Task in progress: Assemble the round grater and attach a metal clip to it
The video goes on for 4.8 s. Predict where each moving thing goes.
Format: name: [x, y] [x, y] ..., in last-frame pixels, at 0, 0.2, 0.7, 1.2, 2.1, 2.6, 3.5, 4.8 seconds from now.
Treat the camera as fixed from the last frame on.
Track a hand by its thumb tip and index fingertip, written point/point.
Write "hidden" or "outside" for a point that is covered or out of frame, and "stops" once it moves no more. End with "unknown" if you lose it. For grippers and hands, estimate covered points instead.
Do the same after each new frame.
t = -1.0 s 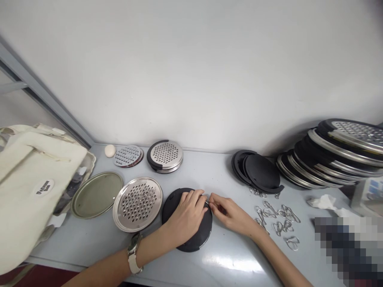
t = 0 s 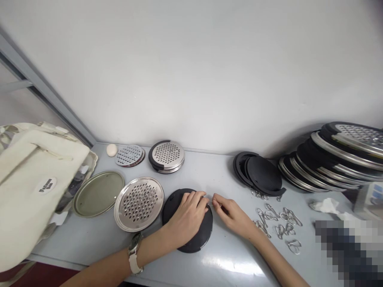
small metal clip with ring: [209, 199] [209, 200] [209, 202] [209, 203] [211, 210] [211, 210] [211, 211] [210, 207]
left hand: [206, 208]/[209, 204] [206, 208]/[210, 201] [206, 208]/[210, 202] [206, 208]/[211, 200] [206, 209]/[213, 197] [206, 209]/[213, 198] [206, 209]/[213, 199] [207, 208]/[212, 203]
right hand: [213, 201]/[219, 211] [212, 201]/[214, 208] [211, 202]/[214, 211] [211, 203]/[215, 212] [211, 204]/[213, 213] [211, 204]/[212, 212] [211, 204]/[211, 212] [211, 204]/[216, 214]

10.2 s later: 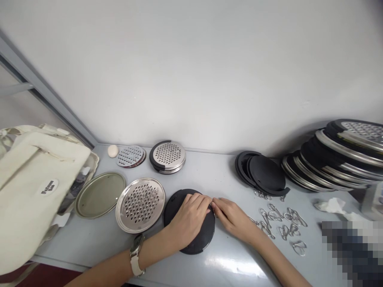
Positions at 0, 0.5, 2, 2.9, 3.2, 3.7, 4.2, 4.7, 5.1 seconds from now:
right hand: [213, 204]/[218, 215] [212, 204]/[216, 214] [213, 205]/[218, 215] [214, 207]/[221, 216] [214, 208]/[221, 216] [214, 209]/[221, 216] [216, 211]/[223, 216] stops

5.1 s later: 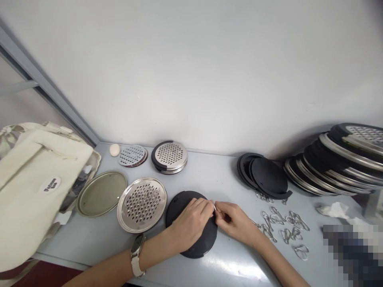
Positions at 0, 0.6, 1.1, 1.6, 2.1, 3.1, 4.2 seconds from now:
left hand: [207, 214]/[214, 216] [206, 213]/[213, 216] [208, 210]/[211, 211] [207, 211]/[216, 204] [207, 211]/[216, 204] [209, 211]/[215, 206] [209, 211]/[217, 209]
right hand: [218, 214]/[225, 218] [220, 215]/[226, 219] [215, 207]/[224, 216] [215, 209]/[220, 217] [216, 209]/[220, 218] [214, 205]/[219, 215] [214, 206]/[219, 216]

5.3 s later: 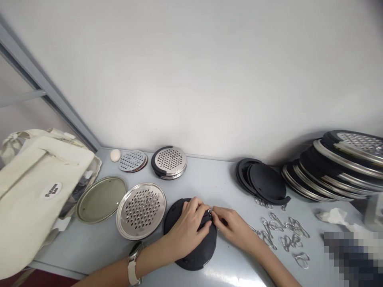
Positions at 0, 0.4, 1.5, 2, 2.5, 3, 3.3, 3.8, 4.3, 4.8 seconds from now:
right hand: [212, 213]/[219, 226] [212, 213]/[219, 225] [213, 214]/[221, 224] [212, 213]/[220, 224] [212, 213]/[219, 224] [213, 214]/[220, 224] [213, 214]/[220, 225] [214, 215]/[220, 225] [214, 214]/[222, 225] [214, 211]/[215, 219]

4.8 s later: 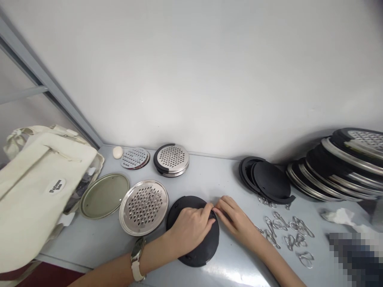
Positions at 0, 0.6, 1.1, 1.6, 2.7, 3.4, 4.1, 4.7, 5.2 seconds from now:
small metal clip with ring: [214, 208] [213, 210] [214, 207] [213, 206] [215, 213] [219, 219] [217, 209] [214, 208] [213, 211]
right hand: [217, 209]/[218, 216] [215, 211]/[215, 214] [217, 207]/[214, 211] [218, 207]/[215, 208] [217, 217]/[213, 210] [216, 210]/[217, 211] [219, 205]/[214, 204] [216, 207]/[211, 203] [215, 210]/[211, 212]

